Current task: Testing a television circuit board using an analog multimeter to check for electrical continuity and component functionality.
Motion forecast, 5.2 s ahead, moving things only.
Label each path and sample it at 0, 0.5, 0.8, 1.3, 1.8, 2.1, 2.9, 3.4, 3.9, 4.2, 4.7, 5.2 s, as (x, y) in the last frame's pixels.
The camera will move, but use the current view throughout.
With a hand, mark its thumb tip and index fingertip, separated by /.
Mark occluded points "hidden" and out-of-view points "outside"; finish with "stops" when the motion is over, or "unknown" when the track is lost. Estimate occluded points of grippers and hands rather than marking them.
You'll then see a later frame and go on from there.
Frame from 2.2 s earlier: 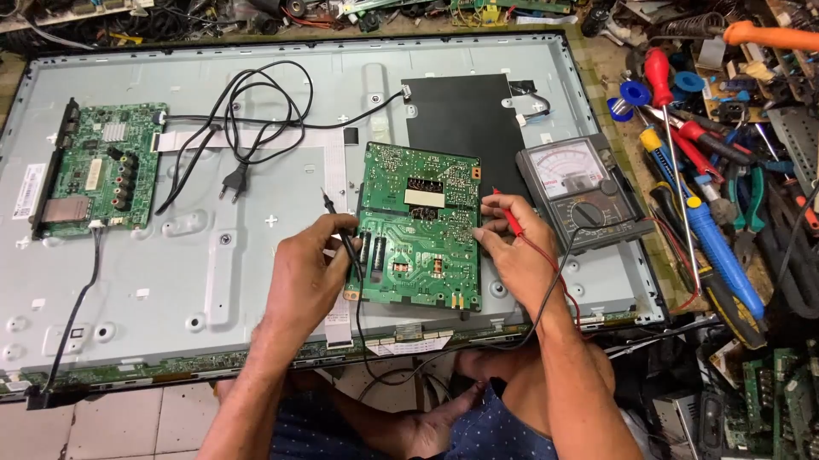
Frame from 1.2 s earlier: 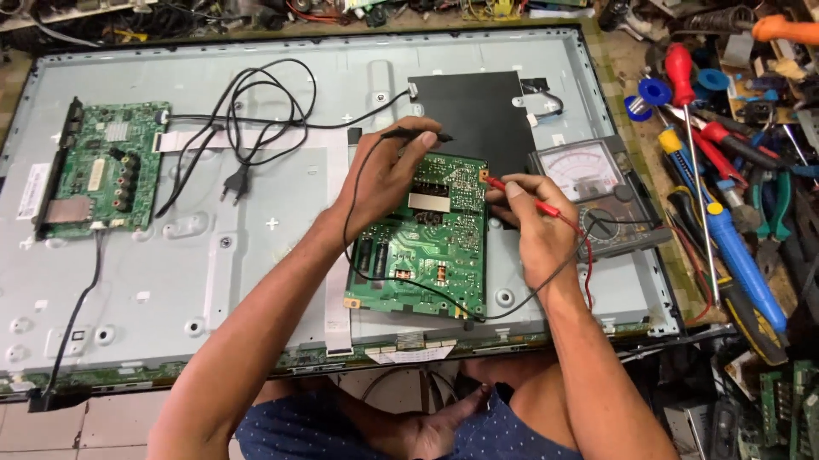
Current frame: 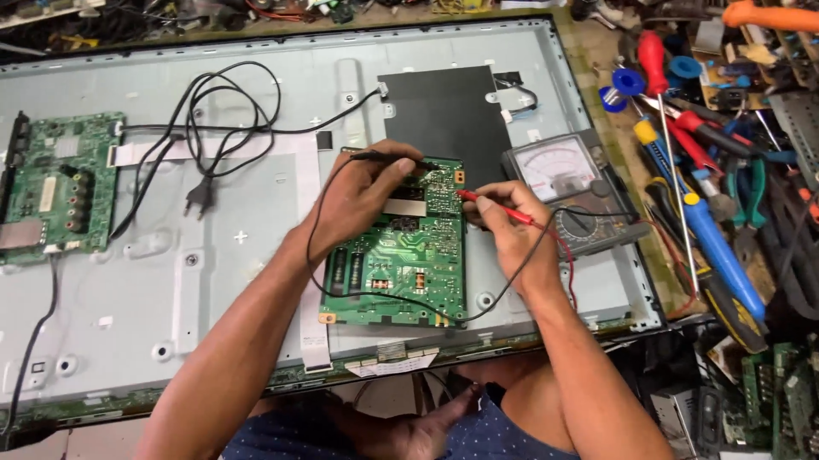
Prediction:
right hand: (480, 200)/(473, 192) (480, 197)/(474, 191) (479, 196)/(474, 191) (474, 196)/(468, 190) (473, 197)/(467, 190) (470, 198)/(465, 190) (469, 198)/(465, 190) (472, 198)/(467, 191) (469, 195)/(465, 191) stops

